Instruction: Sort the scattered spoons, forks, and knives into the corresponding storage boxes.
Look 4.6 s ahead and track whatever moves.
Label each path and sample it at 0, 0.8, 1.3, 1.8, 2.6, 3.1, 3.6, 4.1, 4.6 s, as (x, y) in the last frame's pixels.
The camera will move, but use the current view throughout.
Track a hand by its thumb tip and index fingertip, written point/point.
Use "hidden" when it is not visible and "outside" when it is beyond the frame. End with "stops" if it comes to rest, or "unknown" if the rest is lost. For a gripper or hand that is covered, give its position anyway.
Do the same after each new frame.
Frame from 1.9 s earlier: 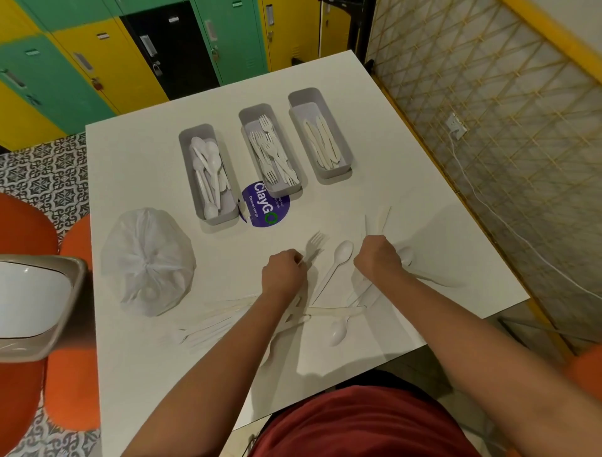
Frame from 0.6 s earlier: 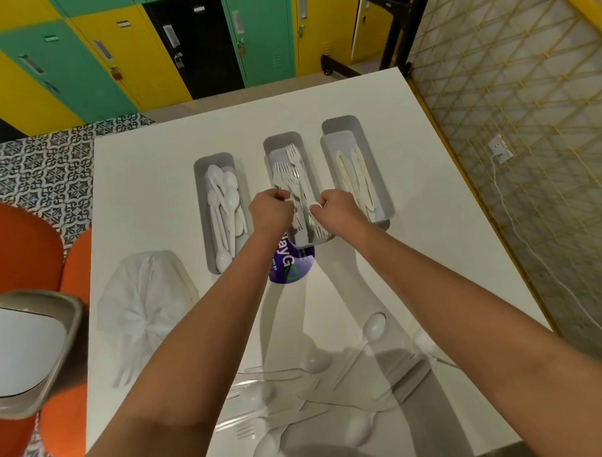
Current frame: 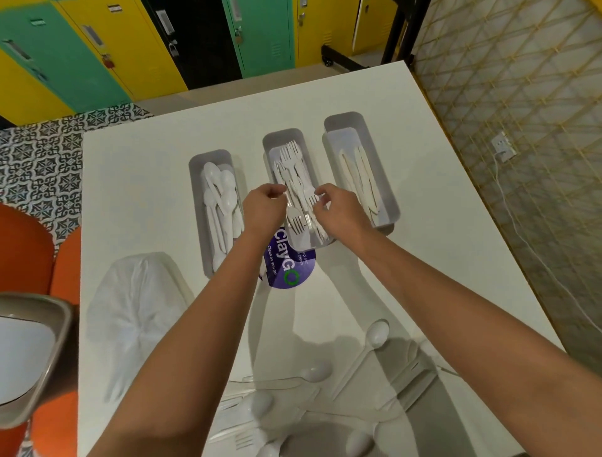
cream plastic knife: (263, 380) (262, 388) (260, 393) (262, 378) (244, 359) (223, 327) (201, 282) (239, 246) (348, 198)
white plastic spoon: (362, 355) (362, 355) (363, 355) (359, 348) (322, 303) (269, 277) (227, 199) (220, 193) (220, 193)
left hand: (279, 198)/(285, 189) (291, 363)/(296, 347) (285, 377)/(288, 367) (278, 363)/(277, 361) (245, 347)/(253, 340) (228, 341)/(234, 325) (203, 284)/(205, 271) (249, 259)/(244, 236) (343, 223)/(350, 203)
right hand: (318, 201)/(316, 188) (376, 345)/(356, 328) (390, 345)/(375, 342) (400, 351)/(379, 340) (351, 337)/(350, 344) (295, 315)/(293, 316) (235, 226)/(237, 230) (296, 255)/(298, 248) (368, 256)/(386, 233)

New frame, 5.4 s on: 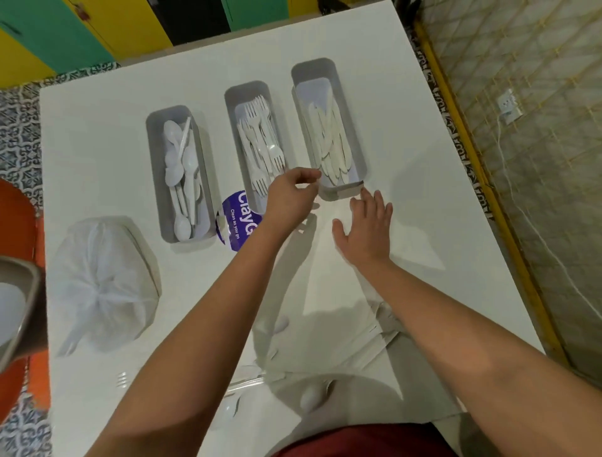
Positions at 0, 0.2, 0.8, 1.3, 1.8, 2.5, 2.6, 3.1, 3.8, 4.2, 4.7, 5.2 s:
white plastic spoon: (204, 368) (204, 368) (204, 368) (196, 367) (180, 350) (147, 258) (155, 242) (150, 185) (143, 206) hidden hidden hidden
white plastic spoon: (277, 326) (277, 326) (277, 326) (252, 321) (249, 295) (201, 236) (197, 222) (182, 189) (192, 207) stops
cream plastic knife: (297, 367) (297, 367) (297, 367) (297, 367) (297, 367) (297, 367) (297, 367) (297, 367) (297, 367) (280, 361) (276, 351) (274, 322)
left hand: (309, 186)/(318, 174) (287, 226)/(298, 217) (205, 346)/(209, 336) (194, 381)/(194, 360) (177, 351)/(180, 342) (157, 273)/(165, 261) (163, 267)/(170, 247) (164, 204)/(158, 187) (191, 302)/(203, 294) (195, 381)/(197, 361) (193, 369)/(197, 356) (205, 373)/(203, 359)
right hand: (336, 221)/(353, 209) (345, 227)/(358, 216) (276, 321)/(269, 304) (274, 333)/(265, 319) (265, 328)/(265, 315) (205, 255)/(214, 264) (200, 241)/(211, 250) (170, 195)/(192, 208) (270, 292)/(267, 289) (285, 379)/(285, 365) (286, 358)/(281, 357) (281, 327)/(278, 327)

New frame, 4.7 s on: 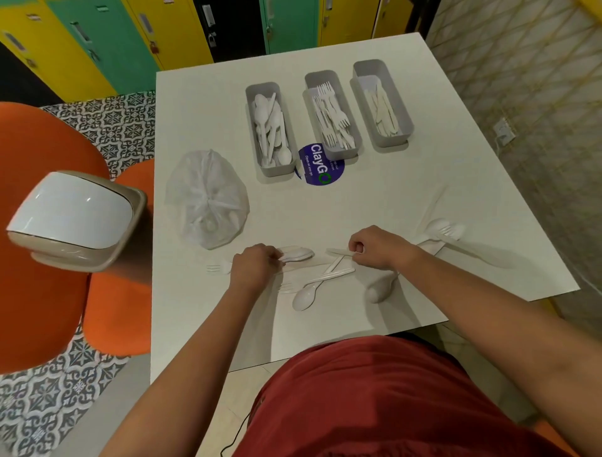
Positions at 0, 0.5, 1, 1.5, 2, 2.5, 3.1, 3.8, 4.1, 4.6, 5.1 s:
white plastic spoon: (285, 256) (290, 261) (295, 245) (309, 170) (271, 119) (271, 109) (274, 128) hidden hidden hidden hidden
cream plastic knife: (346, 253) (349, 223) (352, 221) (377, 167) (397, 116) (389, 87) (390, 92) hidden hidden hidden hidden
white plastic spoon: hidden hidden (293, 261) (293, 261) (293, 261) (293, 261) (293, 261) (291, 261) (287, 261) (282, 251) (287, 180)
white plastic fork: (318, 279) (318, 279) (318, 279) (318, 279) (318, 279) (318, 279) (318, 279) (318, 279) (311, 281) (317, 260) (345, 182)
left hand: (280, 261)/(280, 255) (290, 263)/(287, 256) (290, 243)/(287, 242) (306, 190)/(311, 180) (275, 153)/(275, 142) (274, 124)/(270, 116) (294, 183)/(299, 178) (273, 273)/(274, 260) (269, 274)/(270, 260) (264, 259)/(266, 259) (279, 215)/(285, 200)
right hand: (357, 254)/(352, 255) (356, 226)/(351, 228) (361, 225)/(354, 223) (390, 185)/(379, 173) (408, 128)/(399, 123) (392, 96)/(397, 81) (384, 174)/(373, 175) (328, 276)/(321, 262) (330, 273)/(321, 264) (343, 257)/(337, 255) (360, 201)/(357, 202)

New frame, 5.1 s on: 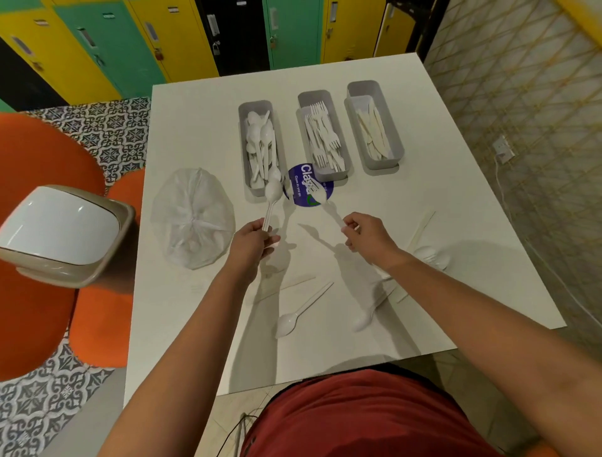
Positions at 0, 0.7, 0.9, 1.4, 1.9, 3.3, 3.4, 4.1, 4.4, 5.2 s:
white plastic spoon: (270, 204) (261, 141) (256, 121) (261, 130) hidden hidden hidden hidden hidden hidden
white plastic fork: (329, 207) (330, 128) (326, 113) (325, 114) hidden hidden hidden hidden hidden hidden
cream plastic knife: (284, 286) (284, 286) (284, 286) (284, 286) (284, 286) (299, 216) (295, 203) (263, 176) (259, 176) (377, 130)
white plastic spoon: (301, 312) (301, 312) (301, 312) (301, 312) (301, 312) (346, 216) (343, 200) (272, 153) (262, 151) (262, 151)
left hand: (262, 237)/(269, 223) (259, 167)/(262, 162) (257, 144)/(254, 141) (265, 195)/(267, 185) (269, 262)/(273, 254) (290, 231)/(289, 233) (294, 221)/(293, 223) (263, 194)/(268, 189) (260, 194)/(264, 189) (370, 145)/(375, 146)
right hand: (344, 226)/(341, 227) (336, 150)/(339, 158) (330, 130)/(330, 141) (323, 180)/(321, 185) (312, 271)/(309, 272) (360, 227)/(353, 225) (359, 215)/(353, 213) (286, 161)/(285, 165) (283, 149)/(281, 143) (354, 222)/(345, 213)

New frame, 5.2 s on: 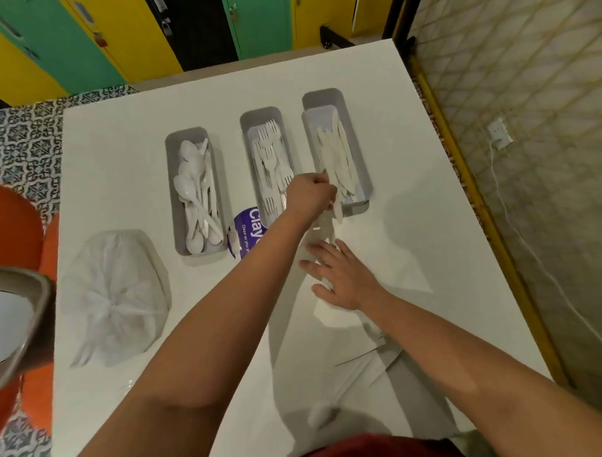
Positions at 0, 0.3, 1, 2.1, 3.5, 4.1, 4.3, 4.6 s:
cream plastic knife: (332, 184) (340, 166) (337, 183) hidden hidden hidden hidden hidden
white plastic spoon: (337, 398) (337, 398) (337, 398) (341, 364) (186, 224) (184, 192) (187, 186) hidden
white plastic fork: hidden hidden hidden (370, 348) (298, 239) (272, 175) (274, 174) hidden
left hand: (327, 197)/(333, 198) (346, 164)/(341, 162) (301, 264)/(308, 254) (319, 372)/(325, 357) (206, 272)/(206, 246) (187, 204)/(185, 192) (189, 224)/(188, 211) (184, 263)/(190, 251)
right hand: (315, 287)/(307, 268) (315, 284)/(303, 260) (353, 287)/(338, 277) (395, 342)/(387, 329) (319, 243)/(307, 237) (284, 187)/(283, 173) (286, 198)/(287, 177) (301, 234)/(293, 226)

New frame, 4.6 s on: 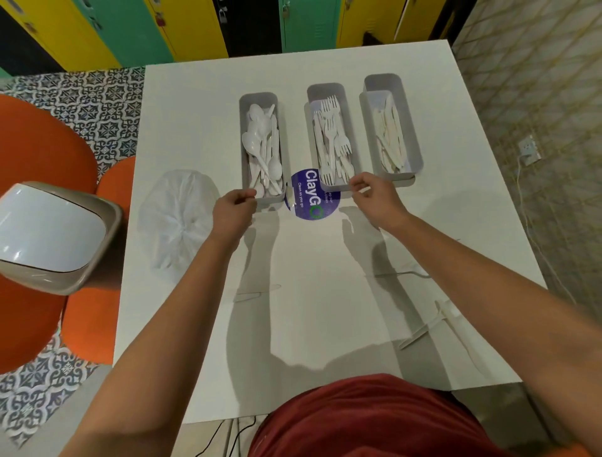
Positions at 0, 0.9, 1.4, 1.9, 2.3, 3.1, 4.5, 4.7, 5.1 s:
white plastic fork: (245, 299) (215, 314) (250, 286) (271, 257) (285, 244) (260, 207) (327, 146) stops
white plastic spoon: (406, 272) (391, 260) (381, 256) (370, 226) (372, 206) (309, 166) (273, 157) stops
left hand: (250, 202)/(254, 194) (239, 295)/(243, 281) (244, 273)/(248, 271) (271, 251)/(279, 236) (287, 248)/(292, 232) (257, 213)/(259, 200) (330, 162)/(329, 155) (322, 193)/(327, 188) (303, 269)/(303, 260)
right hand: (356, 190)/(349, 184) (412, 266)/(405, 260) (408, 261)/(399, 255) (374, 242)/(374, 234) (394, 231)/(380, 221) (315, 179)/(310, 181) (347, 234)/(343, 220) (356, 234)/(347, 215) (416, 261)/(410, 247)

